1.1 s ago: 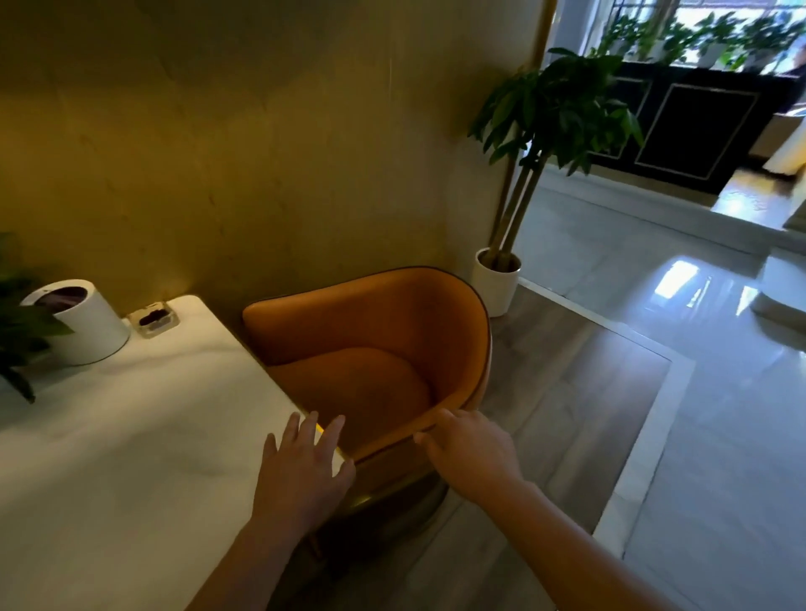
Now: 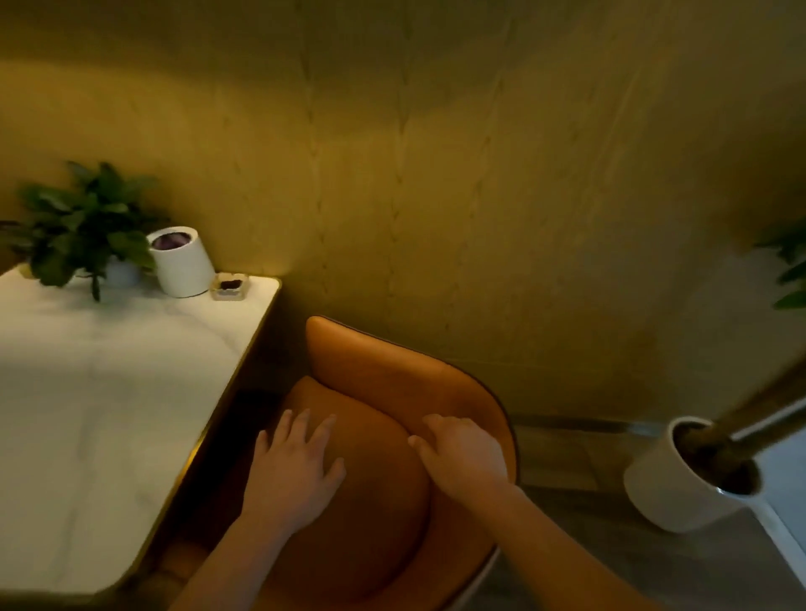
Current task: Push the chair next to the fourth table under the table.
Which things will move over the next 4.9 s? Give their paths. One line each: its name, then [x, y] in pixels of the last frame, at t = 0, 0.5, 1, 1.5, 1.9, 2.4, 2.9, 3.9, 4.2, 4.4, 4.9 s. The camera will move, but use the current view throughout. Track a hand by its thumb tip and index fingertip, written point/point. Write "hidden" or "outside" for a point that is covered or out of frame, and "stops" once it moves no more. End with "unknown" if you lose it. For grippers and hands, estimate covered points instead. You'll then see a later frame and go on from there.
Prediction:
orange leather armchair: [359, 476] [359, 476] [359, 476] [357, 490] [362, 488] [356, 464] [347, 426] [351, 401] [356, 395] [355, 393] [357, 388]
left hand: [346, 453]/[333, 407] [390, 521]/[353, 476] [459, 548]/[418, 524] [453, 519]/[420, 509] [451, 513]/[419, 503] [440, 459]/[411, 454] [424, 409]/[396, 407] [401, 409]/[372, 423] [396, 409]/[370, 420] [391, 410]/[364, 420] [393, 400]/[365, 410]
right hand: [414, 432]/[421, 419] [445, 482]/[447, 472] [464, 497]/[465, 491] [476, 472]/[477, 472] [476, 465]/[471, 463] [452, 419]/[441, 411] [426, 378]/[416, 372] [411, 357]/[410, 361] [408, 359]/[405, 361] [404, 363]/[402, 364] [398, 363]/[392, 362]

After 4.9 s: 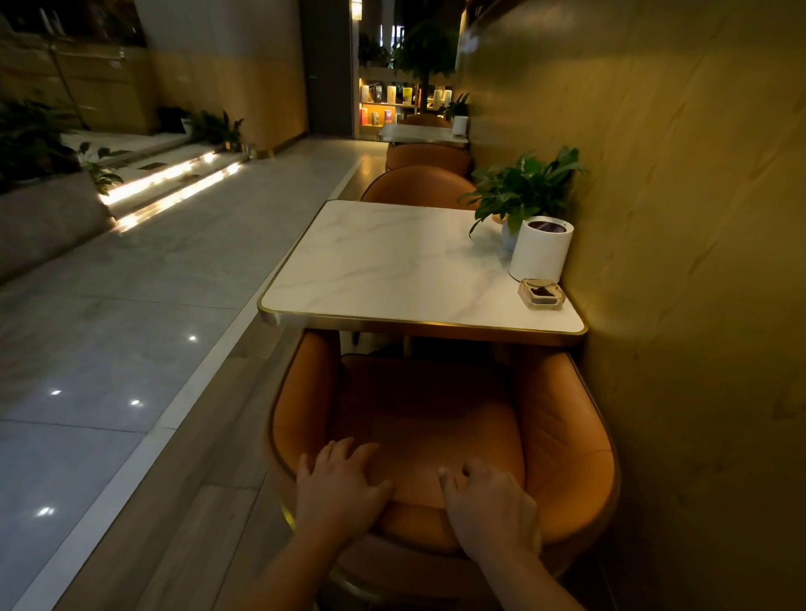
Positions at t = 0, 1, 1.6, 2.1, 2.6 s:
orange leather armchair: [437, 447] [429, 436] stops
left hand: [387, 472]/[374, 437] [392, 469]/[372, 440] [393, 467]/[375, 438] [397, 460]/[382, 421] [393, 456]/[379, 416]

